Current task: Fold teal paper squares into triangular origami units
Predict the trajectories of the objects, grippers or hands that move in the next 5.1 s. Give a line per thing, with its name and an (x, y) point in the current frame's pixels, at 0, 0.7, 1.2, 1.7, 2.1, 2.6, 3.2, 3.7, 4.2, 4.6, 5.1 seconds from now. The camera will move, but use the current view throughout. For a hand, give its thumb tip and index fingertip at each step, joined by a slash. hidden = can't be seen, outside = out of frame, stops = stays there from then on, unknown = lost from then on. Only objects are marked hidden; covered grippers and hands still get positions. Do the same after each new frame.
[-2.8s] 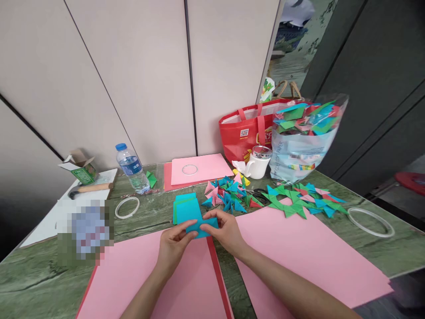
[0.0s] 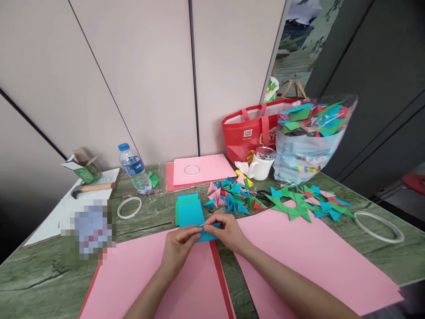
teal paper square: (206, 233) (207, 230) (203, 227) (202, 227) (202, 231) (201, 232) (202, 224) (200, 220) (198, 224) stops
left hand: (201, 235)/(203, 231) (198, 233)/(199, 228) (196, 230)/(197, 225) (195, 230)/(194, 223) (199, 233)/(197, 230) (199, 238)/(191, 234) (196, 231)/(194, 221) (196, 227)/(188, 207) (192, 224)/(191, 222) (196, 229)/(194, 218) (196, 230)/(189, 208)
right hand: (205, 226)/(204, 228) (203, 238)/(204, 224) (204, 233)/(207, 217) (206, 234)/(209, 217) (208, 235)/(201, 228) (205, 237)/(201, 229) (210, 230)/(205, 221) (211, 227)/(213, 212) (214, 212)/(207, 217) (206, 225)/(200, 224) (209, 220)/(207, 219)

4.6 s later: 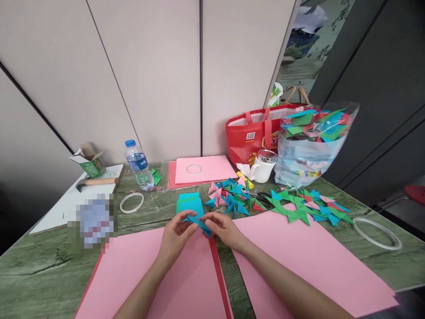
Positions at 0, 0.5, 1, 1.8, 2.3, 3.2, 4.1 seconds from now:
teal paper square: (201, 224) (200, 223) (209, 222) (201, 220) (204, 221) (203, 218) (208, 225)
left hand: (196, 224)/(195, 214) (196, 226)/(191, 205) (196, 241)/(211, 223) (202, 237)/(204, 228) (203, 237)/(208, 235) (200, 227)/(192, 209) (201, 230)/(196, 231)
right hand: (206, 221)/(200, 220) (209, 217)/(207, 216) (213, 215)/(216, 215) (211, 221)/(209, 215) (212, 221)/(209, 214) (204, 231)/(213, 206) (205, 230)/(205, 221)

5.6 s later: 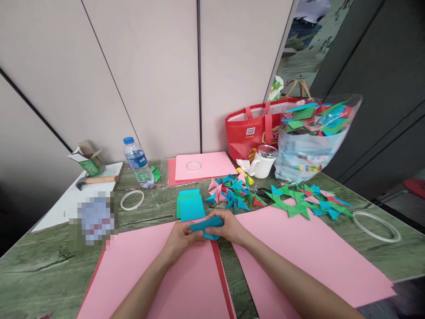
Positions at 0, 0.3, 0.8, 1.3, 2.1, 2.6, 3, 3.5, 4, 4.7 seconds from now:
teal paper square: (207, 226) (205, 220) (205, 219) (199, 214) (202, 219) (198, 223) (201, 223) stops
left hand: (205, 232)/(208, 225) (204, 227)/(204, 226) (205, 227)/(205, 230) (198, 222)/(199, 220) (198, 222)/(197, 219) (195, 219)/(193, 221) (191, 222)/(199, 218) (195, 219)/(202, 212) (199, 222)/(201, 214) (197, 222)/(201, 215)
right hand: (206, 232)/(207, 225) (205, 223)/(206, 215) (205, 230)/(205, 209) (213, 223)/(209, 210) (210, 215)/(212, 222) (208, 227)/(206, 219) (211, 214)/(212, 213) (209, 217)/(208, 211) (206, 215)/(205, 212) (205, 217)/(205, 212)

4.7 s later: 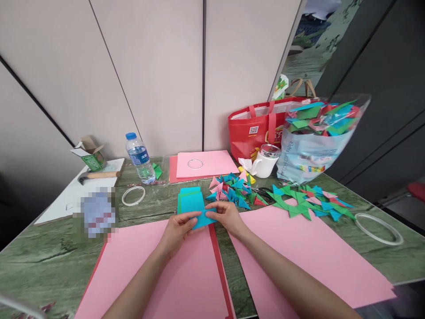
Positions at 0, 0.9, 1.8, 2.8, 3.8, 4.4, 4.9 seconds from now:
left hand: (198, 219)/(202, 212) (200, 221)/(203, 214) (200, 222)/(203, 213) (200, 223)/(204, 219) stops
right hand: (206, 214)/(206, 210) (208, 214)/(206, 210) (207, 214)/(206, 210) (205, 223)/(202, 212) (205, 217)/(206, 217) (210, 213)/(212, 214) (206, 219)/(206, 214)

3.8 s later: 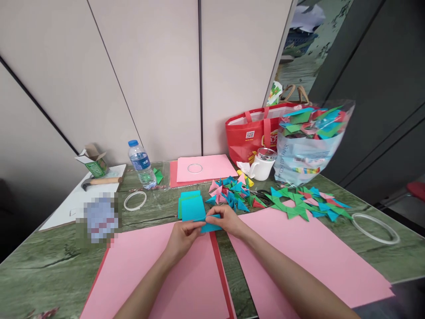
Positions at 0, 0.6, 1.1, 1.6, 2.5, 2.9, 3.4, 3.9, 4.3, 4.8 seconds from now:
teal paper square: (209, 226) (209, 224) (209, 222) (202, 228) (209, 217) (204, 219) (203, 216) (203, 214) (202, 214) (207, 219)
left hand: (203, 228)/(208, 224) (202, 229)/(206, 221) (203, 228)/(207, 223) (202, 225)/(203, 227) (190, 214)/(191, 203) (204, 232)/(202, 212) (197, 223)/(197, 212) (197, 221)/(196, 214) (199, 222)/(196, 210) (201, 222)/(199, 215)
right hand: (205, 220)/(206, 220) (210, 215)/(212, 217) (206, 222)/(206, 217) (202, 228)/(204, 223) (213, 215)/(215, 208) (210, 212)/(208, 211) (209, 219)/(205, 212) (208, 218)/(205, 215) (204, 218)/(206, 218) (203, 221)/(207, 213)

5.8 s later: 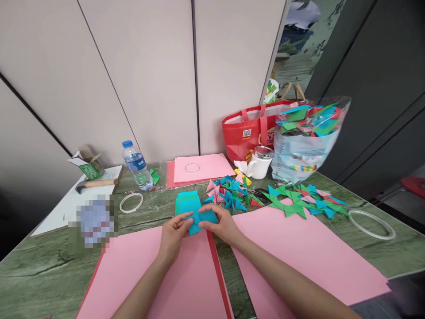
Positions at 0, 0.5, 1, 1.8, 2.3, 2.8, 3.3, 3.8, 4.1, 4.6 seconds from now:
teal paper square: (203, 221) (200, 225) (196, 214) (199, 213) (199, 214) (194, 213) (195, 214) (198, 212) (200, 210) (202, 211)
left hand: (194, 219)/(194, 213) (195, 221)/(197, 219) (184, 215)/(185, 200) (195, 222)/(191, 208) (196, 223)/(197, 219) (188, 217)/(186, 208) (188, 217)/(189, 211) (192, 219)/(193, 210) (195, 222)/(197, 211) (198, 223)/(198, 212)
right hand: (199, 225)/(200, 213) (202, 220)/(201, 215) (206, 214)/(201, 216) (199, 228)/(199, 216) (200, 225)/(205, 218) (201, 231)/(194, 221) (204, 221)/(195, 218) (198, 226)/(199, 224) (202, 218)/(205, 220) (202, 217)/(206, 220)

